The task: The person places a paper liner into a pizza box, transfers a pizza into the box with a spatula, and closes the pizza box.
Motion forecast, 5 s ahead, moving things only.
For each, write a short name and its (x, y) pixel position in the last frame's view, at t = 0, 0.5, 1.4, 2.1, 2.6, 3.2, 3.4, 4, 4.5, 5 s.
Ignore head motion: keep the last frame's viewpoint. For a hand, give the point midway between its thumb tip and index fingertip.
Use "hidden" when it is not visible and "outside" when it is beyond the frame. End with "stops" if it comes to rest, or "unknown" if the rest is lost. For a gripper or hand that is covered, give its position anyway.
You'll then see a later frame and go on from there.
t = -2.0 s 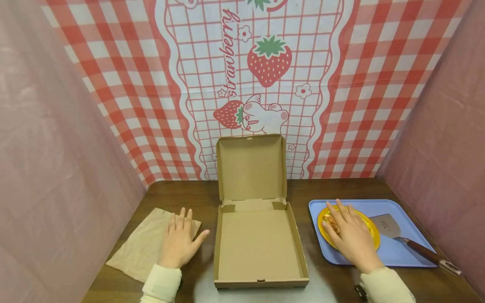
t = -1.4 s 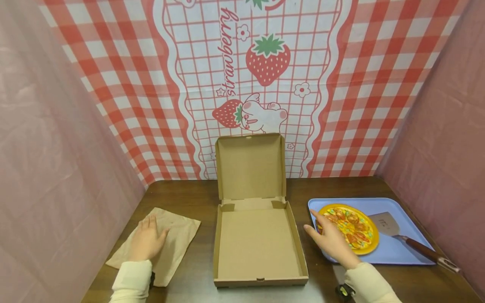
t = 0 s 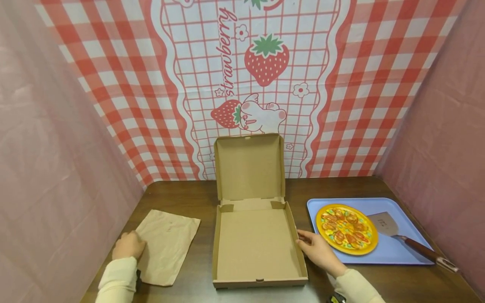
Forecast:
brown paper liner: (161, 246) (165, 246) (163, 242) (162, 220) (189, 212) (231, 220) (241, 226) (252, 235) (254, 240) (256, 243)
left hand: (145, 237) (140, 240) (135, 237) (136, 226) (160, 218) (201, 222) (211, 225) (223, 232) (224, 234) (226, 236)

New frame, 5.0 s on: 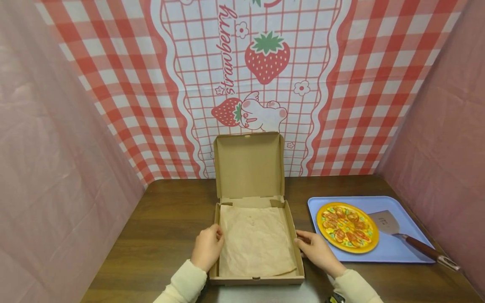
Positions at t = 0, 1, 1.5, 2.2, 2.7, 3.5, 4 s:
left hand: (226, 234) (229, 238) (236, 237) (267, 218) (301, 216) (342, 228) (336, 234)
right hand: (299, 235) (298, 235) (298, 235) (317, 223) (371, 215) (413, 231) (424, 243)

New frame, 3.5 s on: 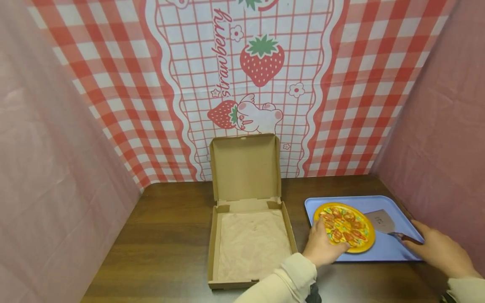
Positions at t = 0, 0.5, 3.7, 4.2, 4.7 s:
left hand: (339, 228) (333, 234) (324, 241) stops
right hand: (408, 230) (419, 241) unknown

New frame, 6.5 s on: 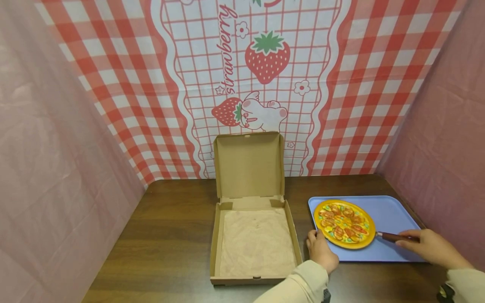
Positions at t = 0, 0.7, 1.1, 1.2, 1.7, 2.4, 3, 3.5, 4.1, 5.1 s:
round toy pizza: (345, 223) (347, 221) (351, 216) (352, 211) (346, 201) (322, 199) (296, 202) (278, 212) (265, 226) (255, 237)
metal spatula with wooden handle: (380, 235) (383, 233) (389, 228) (390, 225) (385, 214) (362, 208) (333, 209) (313, 217) (298, 229) (288, 233)
left hand: (331, 243) (328, 240) (328, 239) (328, 238) (323, 229) (282, 210) (224, 211) (215, 225) (219, 232) (219, 232)
right hand: (399, 238) (403, 235) (409, 231) (411, 228) (406, 217) (380, 210) (349, 210) (329, 218) (313, 228) (302, 233)

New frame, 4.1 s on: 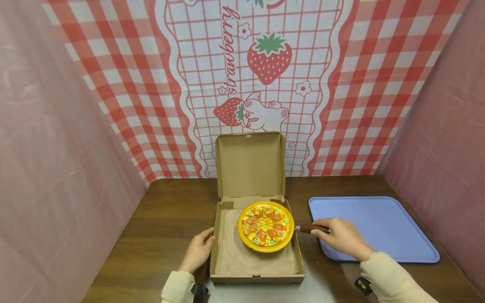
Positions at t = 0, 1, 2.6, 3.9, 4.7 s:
round toy pizza: (266, 226) (256, 236) stops
metal spatula with wooden handle: (299, 228) (288, 232) (287, 234) (288, 228) (289, 225)
right hand: (313, 228) (302, 233) (301, 235) (304, 232) (306, 228)

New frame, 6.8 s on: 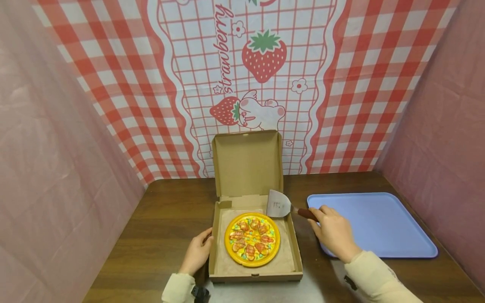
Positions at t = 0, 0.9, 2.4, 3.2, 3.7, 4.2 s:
metal spatula with wooden handle: (295, 210) (321, 205) (392, 229) stops
right hand: (312, 215) (341, 213) (416, 241) (414, 240) (394, 222) (336, 200)

